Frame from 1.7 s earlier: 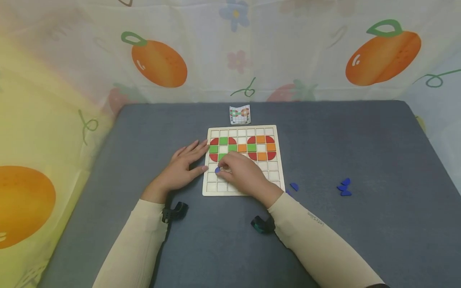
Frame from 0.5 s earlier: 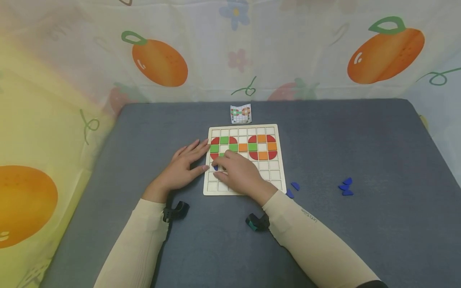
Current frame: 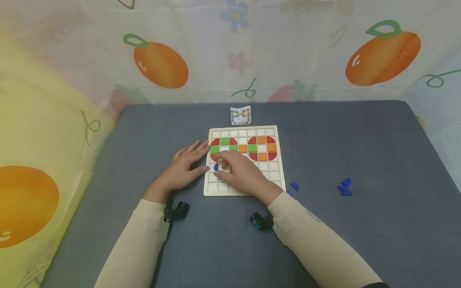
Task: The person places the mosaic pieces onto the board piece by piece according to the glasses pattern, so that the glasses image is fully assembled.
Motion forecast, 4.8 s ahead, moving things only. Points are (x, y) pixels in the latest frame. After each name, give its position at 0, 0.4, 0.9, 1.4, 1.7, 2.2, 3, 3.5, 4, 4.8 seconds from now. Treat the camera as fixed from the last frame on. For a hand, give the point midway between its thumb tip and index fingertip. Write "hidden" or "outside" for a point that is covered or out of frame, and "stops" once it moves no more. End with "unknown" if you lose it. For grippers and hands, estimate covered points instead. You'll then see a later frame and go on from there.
blue semicircle mosaic piece: (289, 193) (289, 193) (289, 193) (289, 193) (289, 193) (289, 193) (289, 193) (289, 189) (289, 181) (263, 181)
right hand: (209, 165) (216, 150) (237, 150) (267, 150) (283, 151) (281, 183) (284, 195) (283, 191) (284, 183) (259, 183)

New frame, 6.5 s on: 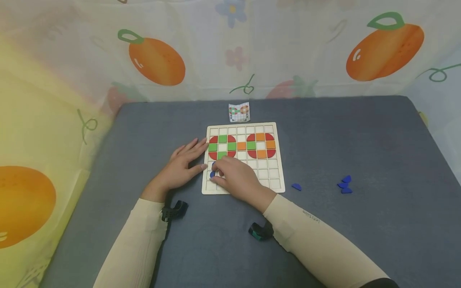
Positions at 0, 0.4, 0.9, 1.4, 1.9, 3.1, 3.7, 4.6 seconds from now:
blue semicircle mosaic piece: (296, 186) (296, 186) (296, 186) (296, 186) (296, 186) (296, 186) (295, 187) (290, 174)
right hand: (208, 175) (206, 178) (208, 177) (218, 175) (248, 168) (284, 171) (288, 187) (286, 177)

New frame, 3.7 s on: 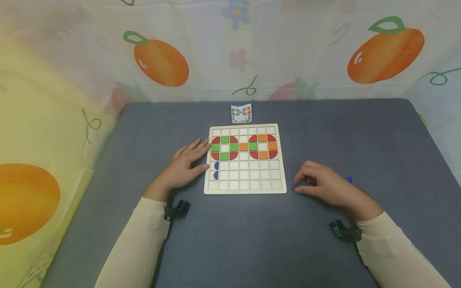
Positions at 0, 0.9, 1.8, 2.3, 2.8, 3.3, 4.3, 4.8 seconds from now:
blue semicircle mosaic piece: (297, 188) (292, 175) (261, 184) (238, 187) (225, 183) stops
right hand: (290, 188) (287, 177) (257, 186) (233, 189) (221, 185) (220, 184) (219, 185) (224, 167)

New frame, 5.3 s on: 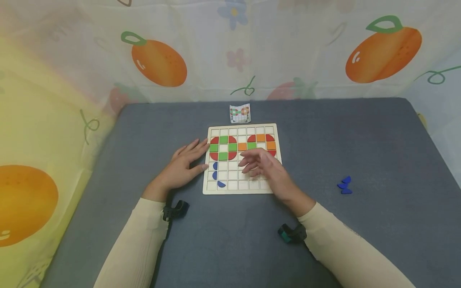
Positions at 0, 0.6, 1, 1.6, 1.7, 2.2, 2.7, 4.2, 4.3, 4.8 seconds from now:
blue semicircle mosaic piece: (346, 180) (346, 180) (346, 180) (346, 180) (346, 180) (347, 180) (348, 180) (347, 169) (347, 169) (340, 165)
right hand: (245, 154) (283, 153) (311, 153) (355, 150) (357, 150) (339, 173) (341, 178) (341, 171) (341, 171) (333, 169)

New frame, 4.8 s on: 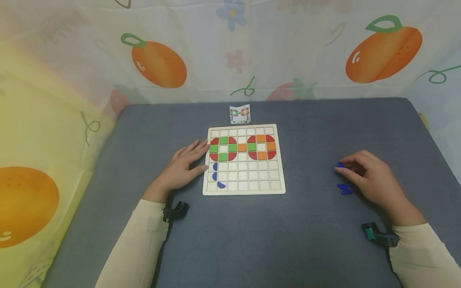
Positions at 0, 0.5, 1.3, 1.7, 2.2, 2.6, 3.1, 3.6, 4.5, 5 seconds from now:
blue semicircle mosaic piece: (340, 166) (309, 171) (275, 163) (271, 163) stops
blue semicircle mosaic piece: (343, 186) (343, 186) (343, 186) (343, 186) (343, 186) (343, 186) (343, 186) (343, 186) (343, 186) (335, 177)
right hand: (333, 169) (302, 174) (270, 165) (267, 165) (269, 166) (277, 159) (308, 148) (331, 151) (334, 178) (332, 177)

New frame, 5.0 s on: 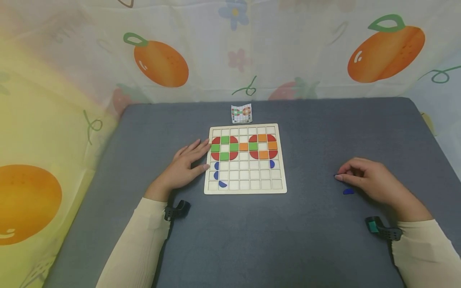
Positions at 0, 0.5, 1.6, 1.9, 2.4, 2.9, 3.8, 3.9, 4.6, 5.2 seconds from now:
blue semicircle mosaic piece: (337, 176) (340, 170) (338, 168) (332, 167) (312, 169) (288, 171) (275, 173) stops
right hand: (334, 177) (334, 170) (332, 170) (326, 171) (305, 172) (282, 174) (272, 175) (273, 176) (281, 165) (321, 157)

